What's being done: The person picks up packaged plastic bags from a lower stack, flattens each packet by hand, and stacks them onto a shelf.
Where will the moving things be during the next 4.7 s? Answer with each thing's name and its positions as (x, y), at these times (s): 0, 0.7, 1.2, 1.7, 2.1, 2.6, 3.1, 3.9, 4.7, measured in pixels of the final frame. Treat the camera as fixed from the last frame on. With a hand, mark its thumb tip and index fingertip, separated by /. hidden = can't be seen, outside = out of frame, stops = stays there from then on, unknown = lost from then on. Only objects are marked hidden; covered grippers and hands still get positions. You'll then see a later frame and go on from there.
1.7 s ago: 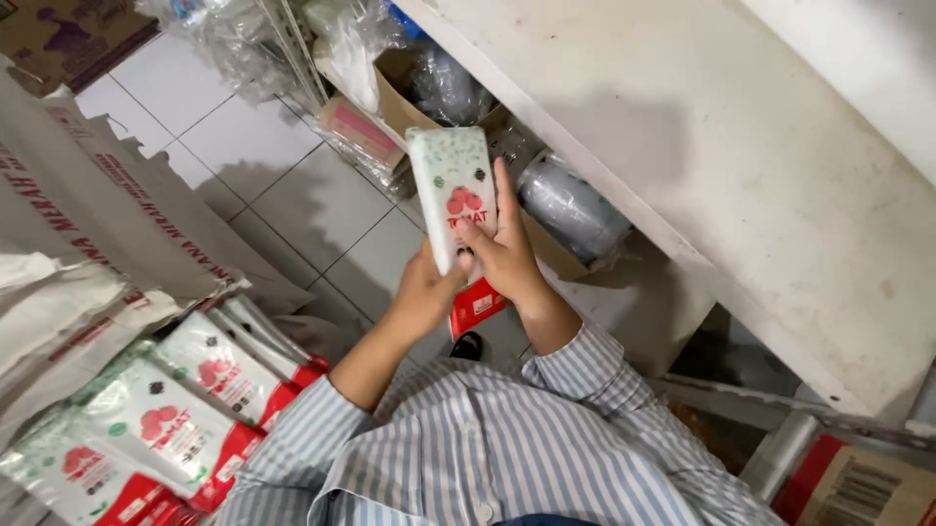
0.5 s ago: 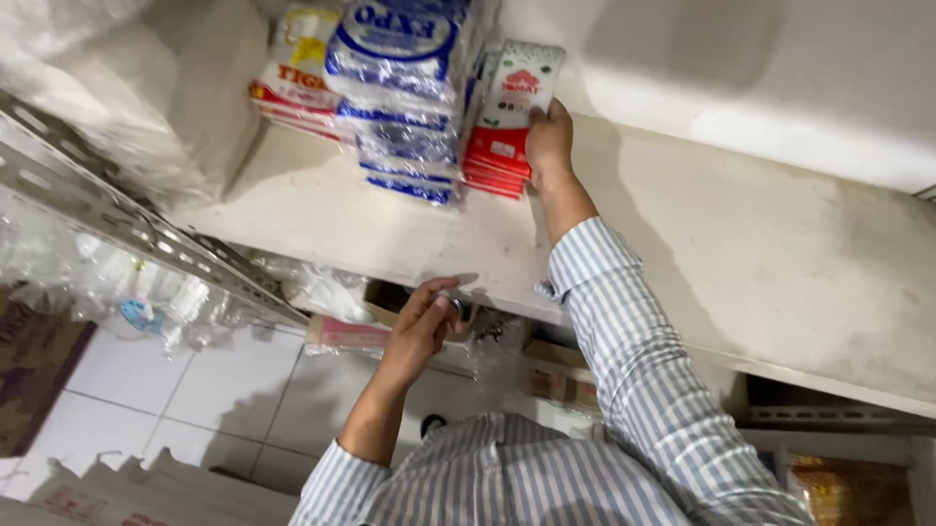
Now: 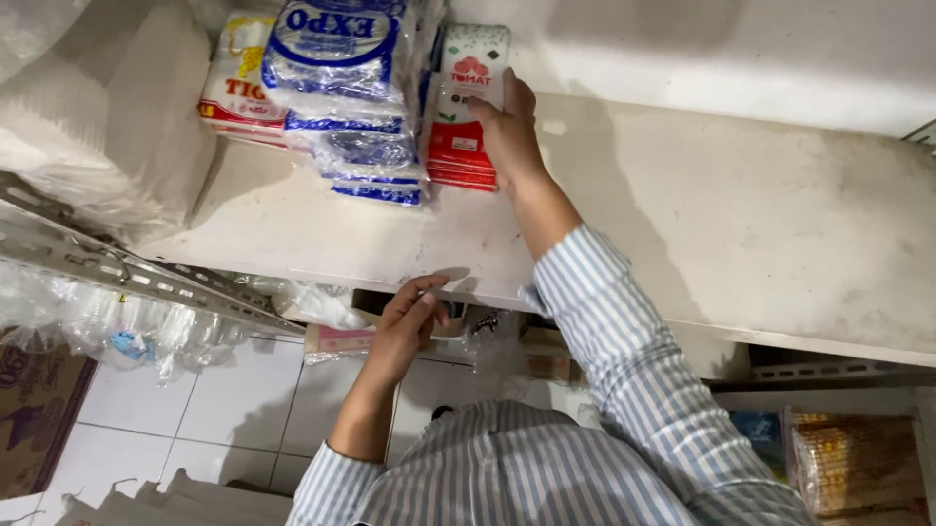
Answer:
left hand: (428, 292)/(445, 277) (479, 426)/(486, 411) outside outside outside outside outside outside outside
right hand: (474, 93)/(506, 61) (554, 356)/(530, 349) outside outside outside outside outside outside outside

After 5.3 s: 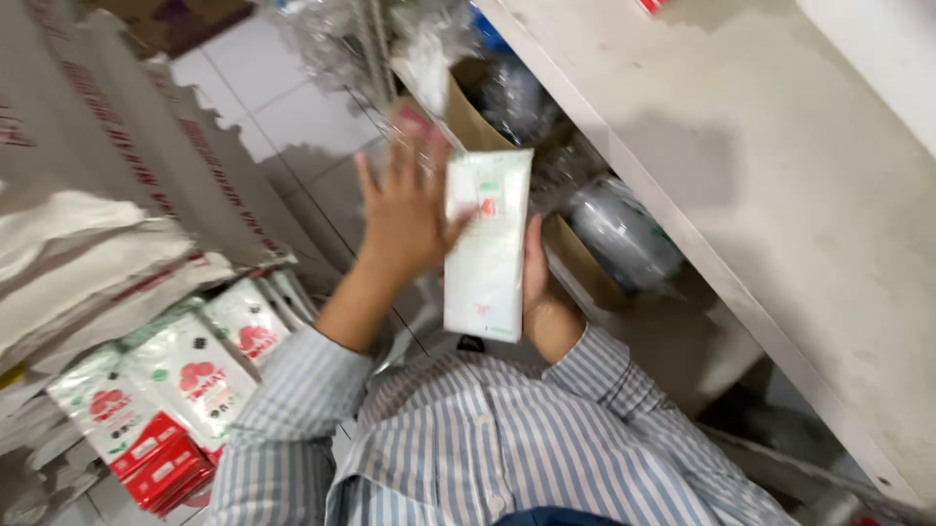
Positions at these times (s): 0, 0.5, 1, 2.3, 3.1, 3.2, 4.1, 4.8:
white and red TOMAT plastic bag packet: (486, 245) (593, 191) (683, 26) outside outside outside outside outside
left hand: (480, 226)/(452, 154) (575, 204)/(580, 156) (589, 62)/(605, 2) (563, 85)/(587, 72) (536, 154)/(556, 139) (536, 135)/(556, 121) (554, 81)/(573, 72) (538, 70)/(557, 64)
right hand: (542, 216)/(472, 211) (610, 192)/(634, 146) (702, 30)/(720, 6) outside outside outside (633, 20)/outside (634, 7)/outside

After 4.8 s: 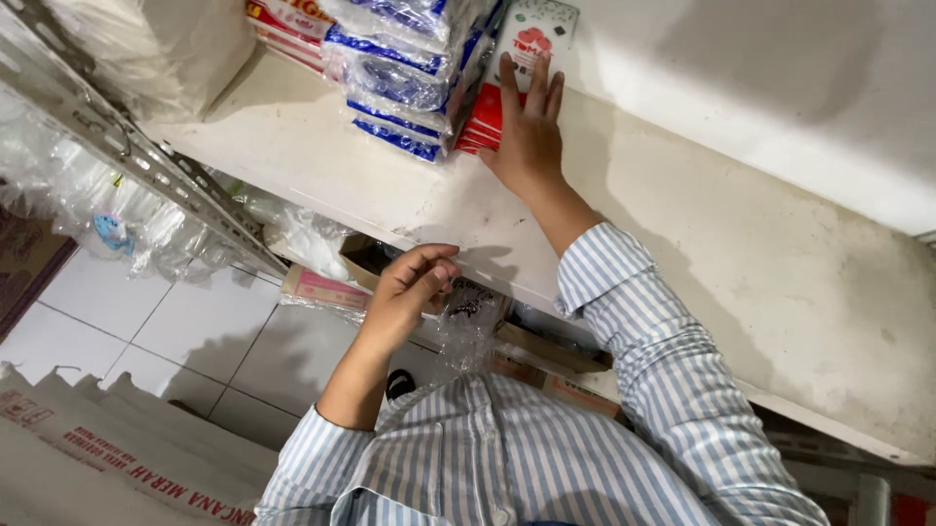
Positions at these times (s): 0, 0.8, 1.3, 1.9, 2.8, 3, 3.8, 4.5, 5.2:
left hand: (442, 270)/(454, 251) (435, 253)/(452, 236) (445, 256)/(463, 243) (478, 379)/(487, 355) outside outside outside outside outside
right hand: (484, 154)/(505, 58) (551, 29)/(554, 32) (589, 75)/(567, 93) (607, 163)/(553, 144) outside outside outside outside outside

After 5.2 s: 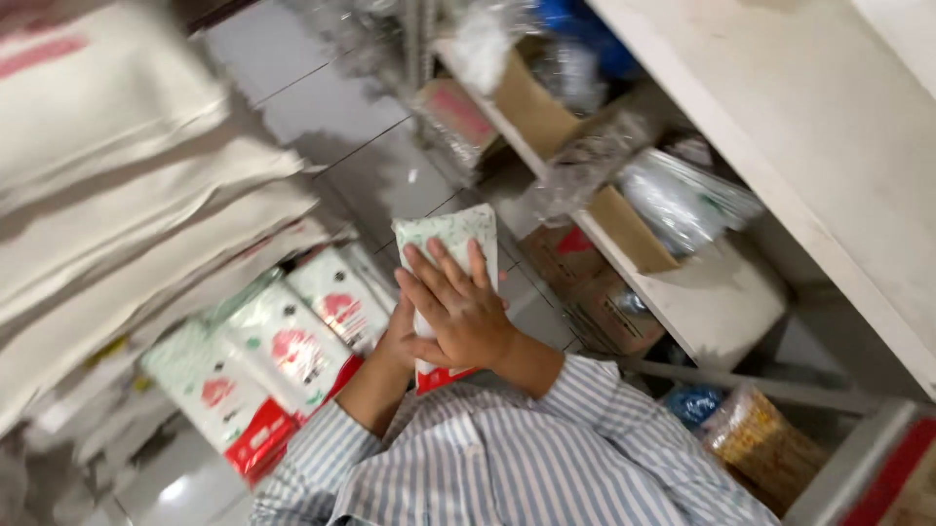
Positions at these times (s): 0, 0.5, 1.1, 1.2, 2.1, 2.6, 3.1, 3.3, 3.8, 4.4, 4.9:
white and red TOMAT plastic bag packet: (450, 297) (572, 236) (665, 165) (667, 183) (781, 42) (785, 18) outside stops
left hand: (411, 302)/(452, 265) (525, 212)/(571, 209) (636, 182)/(650, 162) (616, 157)/(690, 171) (742, 42)/outside (710, 16)/outside (709, 9)/outside (703, 13)/outside (616, 169)/(619, 173) (496, 282)/(495, 304) (261, 403)/(221, 416)
right hand: (400, 342)/(403, 270) (532, 306)/(546, 228) (670, 232)/(688, 180) (639, 252)/(669, 181) (785, 73)/(830, 42) (775, 24)/(833, 10) outside outside (703, 170)/(689, 169) (550, 239)/(538, 237) (371, 307)/(355, 302)

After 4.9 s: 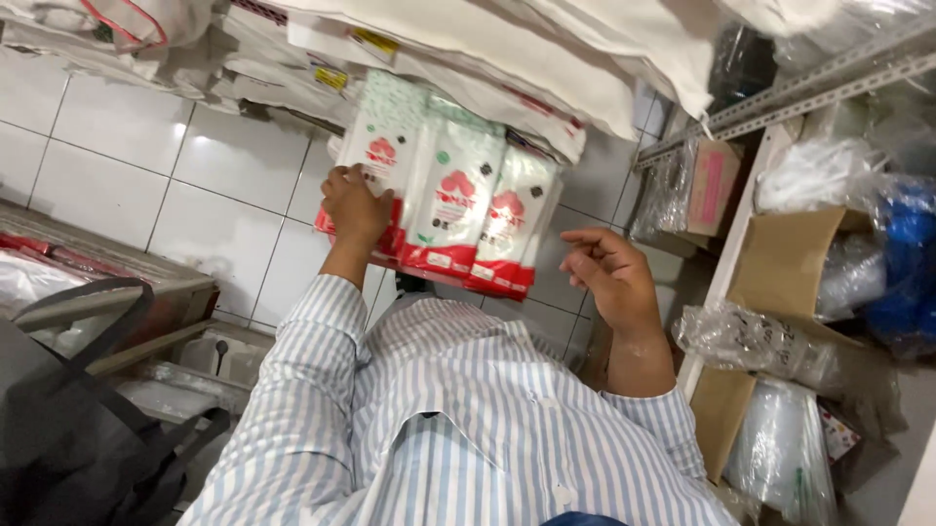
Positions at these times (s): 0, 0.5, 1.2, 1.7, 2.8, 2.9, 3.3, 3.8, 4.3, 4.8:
long white and red TOMAT plastic bag packet: (379, 158) (377, 150) (655, 274) outside outside outside outside outside outside outside
left hand: (391, 194)/(363, 169) (384, 182)/(366, 167) (562, 219)/(616, 214) (797, 346)/(832, 364) outside outside outside outside outside outside
right hand: (577, 255)/(569, 236) (518, 225)/(512, 207) (643, 294)/(642, 258) (808, 449)/(915, 404) outside outside outside outside outside outside

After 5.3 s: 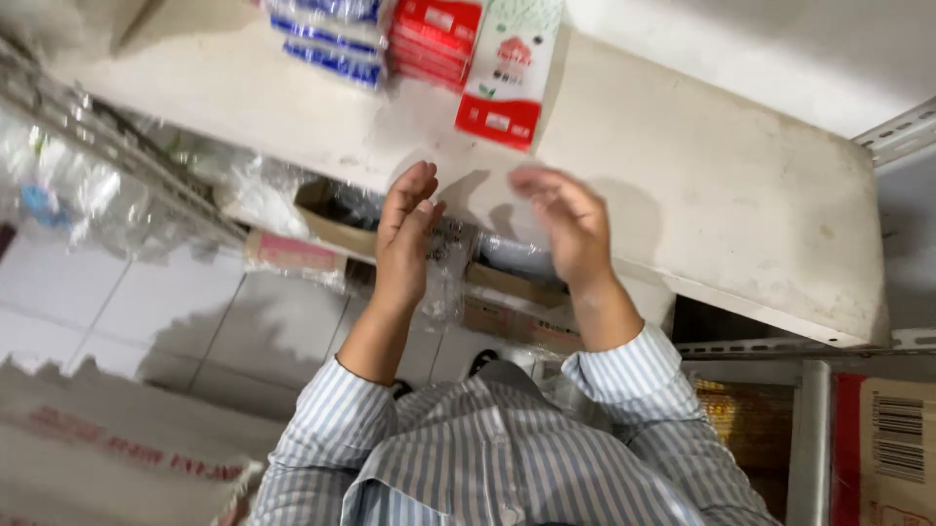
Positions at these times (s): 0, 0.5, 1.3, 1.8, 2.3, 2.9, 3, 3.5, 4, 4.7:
long white and red TOMAT plastic bag packet: outside outside outside outside outside outside outside (419, 463) (473, 373) (514, 228)
left hand: (424, 206)/(422, 167) (382, 384)/(363, 363) outside outside outside outside outside outside/(350, 441) (419, 404)/(463, 315) (560, 311)/(531, 214)
right hand: (539, 199)/(527, 168) (455, 333)/(433, 319) outside outside outside outside outside outside/(374, 521) (501, 517)/(482, 432) (551, 274)/(500, 186)

